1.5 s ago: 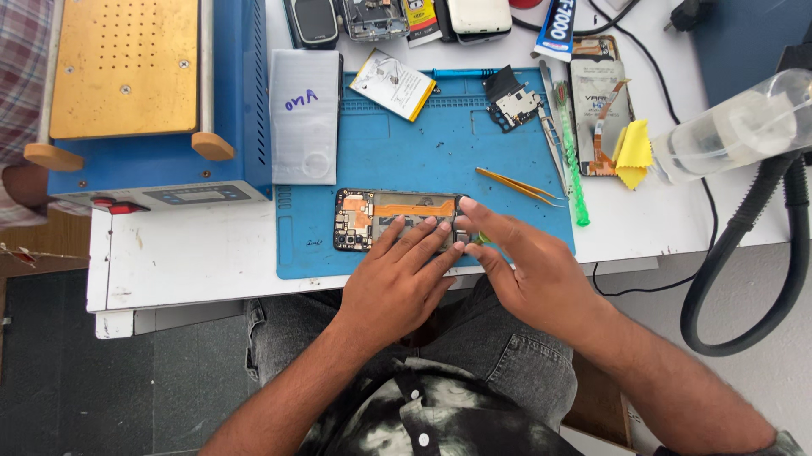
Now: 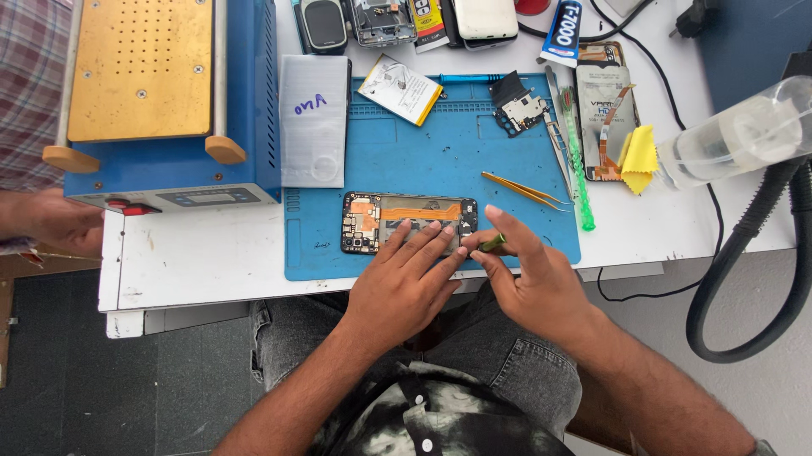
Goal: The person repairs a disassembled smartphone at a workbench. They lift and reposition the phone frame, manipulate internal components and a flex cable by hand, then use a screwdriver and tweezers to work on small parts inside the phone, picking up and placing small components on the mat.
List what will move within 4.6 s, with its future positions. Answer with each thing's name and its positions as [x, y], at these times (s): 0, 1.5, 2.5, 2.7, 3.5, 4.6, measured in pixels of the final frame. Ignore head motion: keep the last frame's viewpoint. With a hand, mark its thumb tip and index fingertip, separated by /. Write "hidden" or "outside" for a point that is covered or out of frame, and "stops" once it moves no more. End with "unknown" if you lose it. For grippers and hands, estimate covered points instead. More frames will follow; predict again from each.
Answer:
green precision screwdriver: [491, 243] [488, 211] [526, 228] [515, 243] [478, 247] [484, 239]
left hand: [456, 285]/[460, 246] [429, 248]/[427, 242] [450, 278]/[446, 256] [448, 277]/[445, 257] [447, 277]/[450, 257] [445, 278]/[447, 265]
right hand: [483, 257]/[499, 204] [468, 221]/[518, 162] [500, 235]/[565, 190] [492, 250]/[546, 204] [475, 262]/[469, 216] [471, 248]/[465, 201]

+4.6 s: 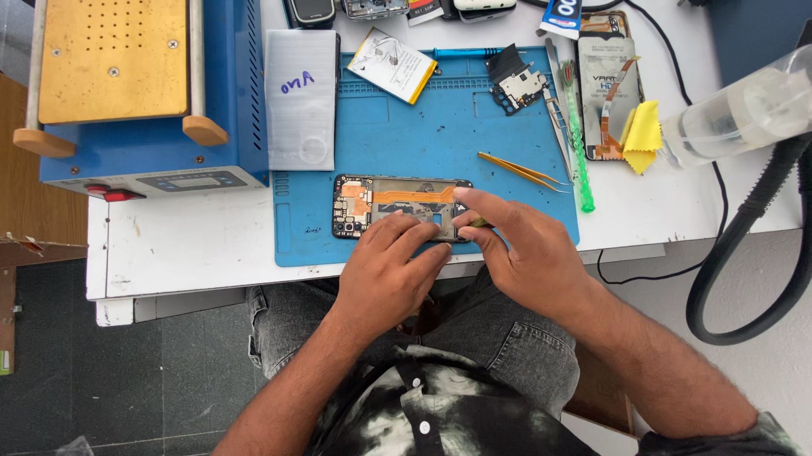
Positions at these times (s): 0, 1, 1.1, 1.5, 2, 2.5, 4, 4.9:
green precision screwdriver: [480, 223] [478, 224] [473, 227] [505, 129] [461, 88] [458, 90] [494, 203] [516, 189]
left hand: [441, 264]/[442, 250] [444, 260]/[440, 246] [443, 258]/[441, 244] [439, 261]/[458, 234] [444, 259]/[461, 233] [443, 257]/[460, 230] [424, 222]/[419, 220] [443, 234]/[429, 219]
right hand: [467, 232]/[460, 183] [464, 242]/[461, 188] [465, 250]/[462, 188] [480, 143]/[527, 70] [443, 102]/[471, 33] [444, 98]/[471, 41] [480, 210]/[534, 151] [501, 196]/[575, 142]

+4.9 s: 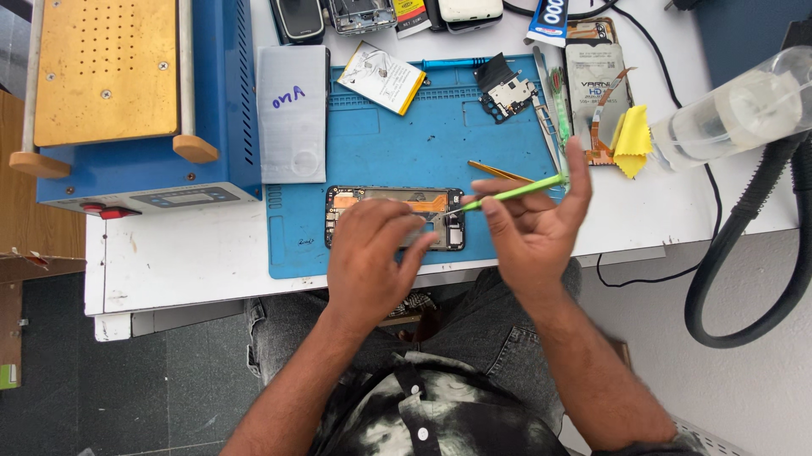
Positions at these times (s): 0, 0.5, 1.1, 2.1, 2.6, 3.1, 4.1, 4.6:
green precision screwdriver: [507, 195] [502, 199] [463, 194] [524, 156] [511, 151] [506, 154] [463, 179] [477, 156]
left hand: [436, 241]/[422, 227] [458, 274]/[451, 241] [457, 265]/[454, 240] stops
right hand: [493, 202]/[565, 147] [483, 206]/[535, 158] [464, 209]/[453, 158] [507, 163]/[556, 103] [495, 152]/[543, 102] [492, 155]/[535, 106] [454, 188]/[457, 139] [462, 164]/[467, 115]

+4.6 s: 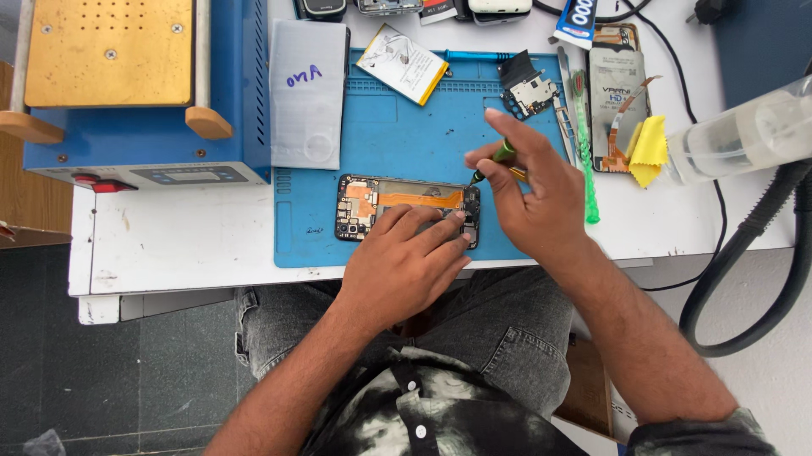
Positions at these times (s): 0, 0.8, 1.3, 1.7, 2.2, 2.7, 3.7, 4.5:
green precision screwdriver: [497, 157] [483, 168] [494, 155] [489, 161] [484, 162] [486, 160] [492, 170] [572, 176]
left hand: [464, 262]/[463, 237] [463, 263]/[462, 238] [462, 263]/[463, 238] [461, 264]/[463, 239] [460, 264]/[461, 238] [461, 267]/[463, 241] [461, 266]/[463, 241] [464, 260]/[445, 208]
right hand: [480, 164]/[493, 114] [469, 181]/[474, 129] [477, 172]/[483, 111] [469, 175]/[473, 121] [469, 178]/[472, 131] [470, 176]/[473, 120] [473, 182]/[486, 134] [541, 174]/[637, 139]

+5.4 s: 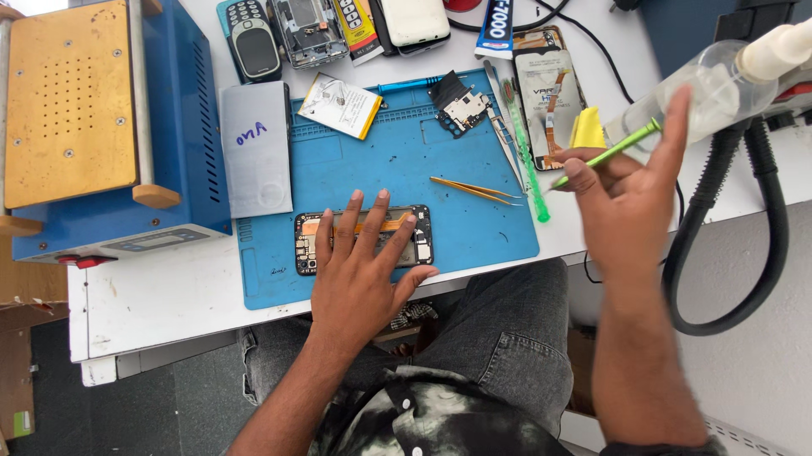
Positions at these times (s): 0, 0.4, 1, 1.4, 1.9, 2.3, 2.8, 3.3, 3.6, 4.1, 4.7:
green precision screwdriver: [606, 153] [597, 179] [555, 169] [543, 159] [539, 170] [535, 181] stops
blue precision screwdriver: [402, 85] [402, 85] [402, 85] [402, 85] [399, 82] outside outside [467, 12] [469, 17] [481, 34] [411, 220]
left hand: [433, 273]/[407, 222] [424, 264]/[405, 231] [428, 263]/[407, 230] [429, 262]/[407, 229] [431, 258]/[409, 226] [434, 259]/[414, 227] [435, 257]/[413, 225] [436, 257]/[414, 225] [436, 258]/[414, 226] [432, 257]/[414, 222] [408, 255]/[399, 226]
right hand: [566, 162]/[677, 108] [567, 192]/[639, 112] [545, 187]/[560, 143] [543, 174]/[553, 140] [427, 90]/[422, 78] [452, 16]/outside [494, 15]/outside [471, 20]/[476, 9] [468, 21]/[475, 9] [490, 55]/[499, 3] [426, 234]/[454, 177]

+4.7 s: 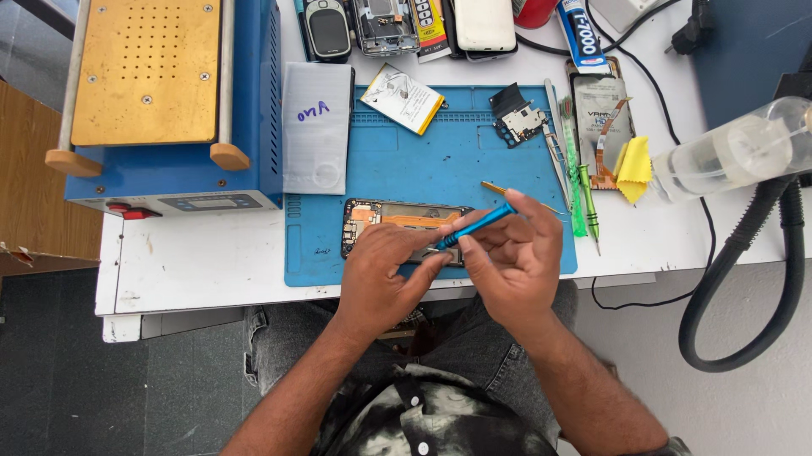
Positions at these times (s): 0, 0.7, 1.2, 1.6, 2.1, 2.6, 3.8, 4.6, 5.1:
blue precision screwdriver: [469, 228] [480, 224] [478, 223] [482, 229] [486, 232] [481, 236] [519, 91] [500, 205] [494, 235]
left hand: [447, 261]/[442, 231] [439, 256]/[436, 239] [429, 252]/[434, 235] [432, 253]/[435, 237] [437, 261]/[434, 234] [431, 254]/[432, 238] [442, 258]/[444, 248] [437, 247]/[427, 229] [429, 249]/[427, 242]
right hand: [469, 244]/[511, 193] [478, 236]/[522, 186] [475, 234]/[520, 188] [477, 241]/[526, 196] [478, 243]/[531, 203] [460, 248]/[522, 205] [499, 107]/[541, 55] [485, 214]/[551, 161] [472, 248]/[535, 208]

